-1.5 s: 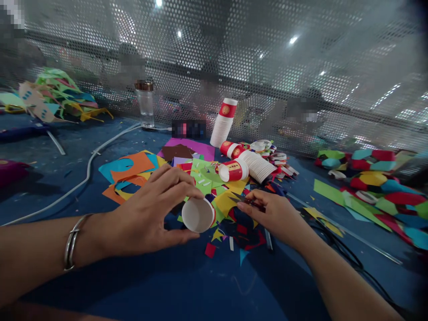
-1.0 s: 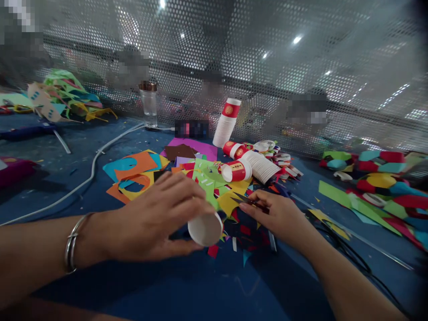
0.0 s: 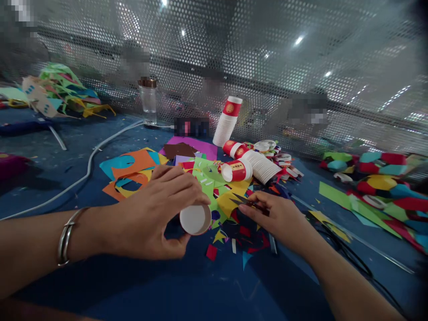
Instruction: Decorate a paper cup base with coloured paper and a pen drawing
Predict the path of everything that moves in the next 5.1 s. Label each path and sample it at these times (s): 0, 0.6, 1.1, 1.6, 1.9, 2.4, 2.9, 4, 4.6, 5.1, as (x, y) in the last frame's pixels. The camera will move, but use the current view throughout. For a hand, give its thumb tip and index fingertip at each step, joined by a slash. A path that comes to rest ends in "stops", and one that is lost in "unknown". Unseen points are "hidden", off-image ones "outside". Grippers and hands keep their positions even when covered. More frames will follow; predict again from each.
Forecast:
cut paper cup base with orange paper face: (195, 218) (191, 230) (191, 242) stops
light green notched paper offcut: hidden hidden hidden hidden hidden hidden hidden hidden (213, 168) (210, 160)
left hand: (186, 226)/(203, 206) (196, 244)/(189, 215) (192, 198)/(187, 194) (184, 204)/(189, 198) (185, 203)/(193, 191) (186, 203)/(187, 189) (181, 191)/(186, 178) (186, 186)/(191, 183) (205, 167)/(205, 159) (210, 168)/(206, 163)

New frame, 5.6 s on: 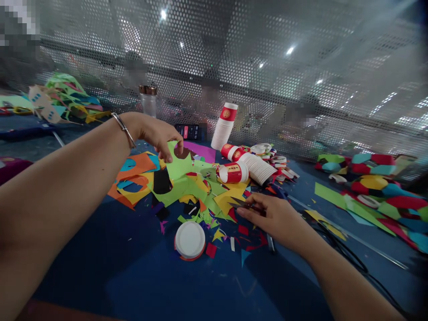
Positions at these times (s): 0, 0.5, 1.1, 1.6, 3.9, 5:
red-handled snips: (246, 206) (246, 206) (246, 206) (245, 207) (246, 224) (246, 224)
single red and white paper cup: (233, 173) (233, 173) (233, 173) (235, 164) (230, 152) hidden
light green notched paper offcut: (179, 165) (175, 173) stops
left hand: (175, 156)/(178, 145) (205, 132)/(202, 132) (233, 175)/(233, 158) (233, 168)/(229, 158) (232, 149)/(230, 147) unknown
right hand: (238, 208)/(246, 213) (238, 208)/(246, 214) (237, 208)/(245, 213) (236, 209)/(244, 214) (274, 194)/(283, 199) (275, 195)/(281, 195)

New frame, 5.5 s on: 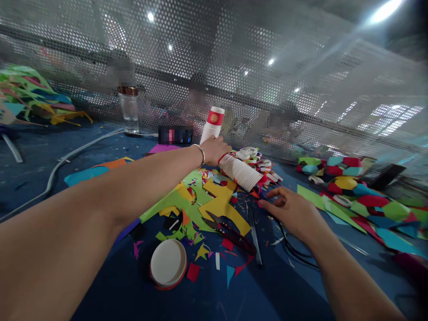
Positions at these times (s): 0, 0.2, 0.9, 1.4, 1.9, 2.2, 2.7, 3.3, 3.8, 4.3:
cut paper cup base with orange paper face: (169, 263) (169, 263) (169, 263) (169, 263) (169, 263) (169, 263) (169, 263) (170, 274) (170, 230) (178, 220)
left hand: (224, 161)/(228, 153) (224, 164)/(228, 156) (222, 169)/(224, 161) (227, 163)/(229, 153) (222, 109)/(221, 101) (219, 111)/(218, 107) (219, 128)/(218, 120) (167, 298)/(176, 251) (175, 226)/(169, 221) (177, 211)/(177, 206)
right hand: (261, 200)/(267, 199) (261, 199)/(267, 199) (257, 194)/(261, 195) (260, 193)/(263, 193) (267, 183)/(271, 190) (266, 182)/(271, 190) (265, 182)/(272, 192) (241, 200)/(244, 206) (236, 203)/(239, 210) (230, 210)/(235, 221)

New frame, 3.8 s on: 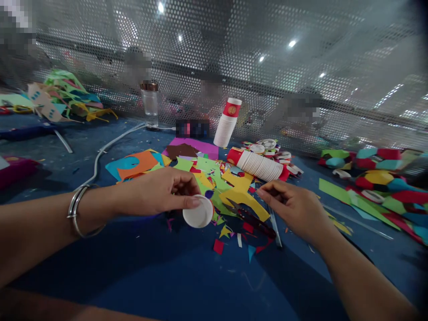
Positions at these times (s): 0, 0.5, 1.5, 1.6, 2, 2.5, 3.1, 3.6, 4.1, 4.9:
cut paper cup base with orange paper face: (198, 211) (204, 203) (205, 197) (205, 195) (205, 190) (202, 180) (195, 204) (193, 201) (192, 201) (197, 221)
red-handled snips: (253, 220) (253, 220) (247, 212) (247, 213) (249, 214) (253, 220) stops
left hand: (205, 206)/(197, 203) (206, 194)/(203, 191) (198, 194)/(202, 187) (197, 192)/(202, 187) (201, 190)/(202, 183) (191, 185)/(201, 173) (192, 209)/(195, 193) (190, 203)/(196, 185) (189, 202)/(195, 184) (193, 212)/(198, 192)
right hand: (257, 191)/(260, 198) (251, 198)/(256, 208) (245, 213)/(251, 219) (245, 215)/(252, 221) (248, 209)/(254, 218) (264, 199)/(269, 206) (279, 193)/(291, 205) (320, 183)/(322, 192) (307, 184)/(313, 195) (273, 204)/(283, 214)

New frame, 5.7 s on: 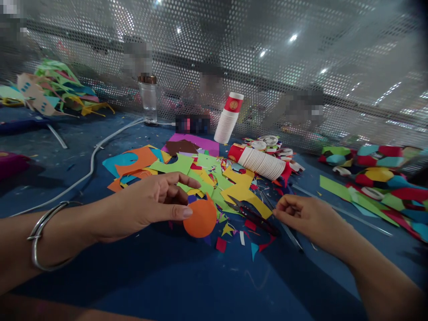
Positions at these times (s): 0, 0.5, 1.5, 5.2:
cut paper cup base with orange paper face: (200, 218) (205, 218) (200, 223) (194, 244)
left hand: (198, 212)/(199, 189) (200, 219)/(202, 193) (195, 218)/(199, 198) (204, 199)/(208, 200)
right hand: (272, 211)/(279, 219) (271, 208)/(277, 215) (260, 207)/(263, 214) unknown

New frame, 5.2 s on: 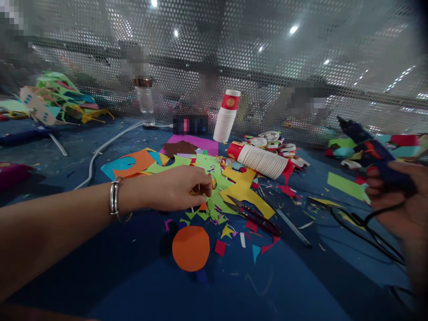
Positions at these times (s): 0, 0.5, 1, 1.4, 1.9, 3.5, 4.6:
blue hot glue gun: hidden hidden (381, 137) (371, 139) (369, 136) (368, 151) (278, 211)
left hand: (200, 200)/(205, 201) (196, 195)/(203, 195) (208, 207)/(212, 205) (208, 203)/(212, 201) (213, 186)/(211, 185) (212, 172)/(207, 169) (208, 174)/(210, 172)

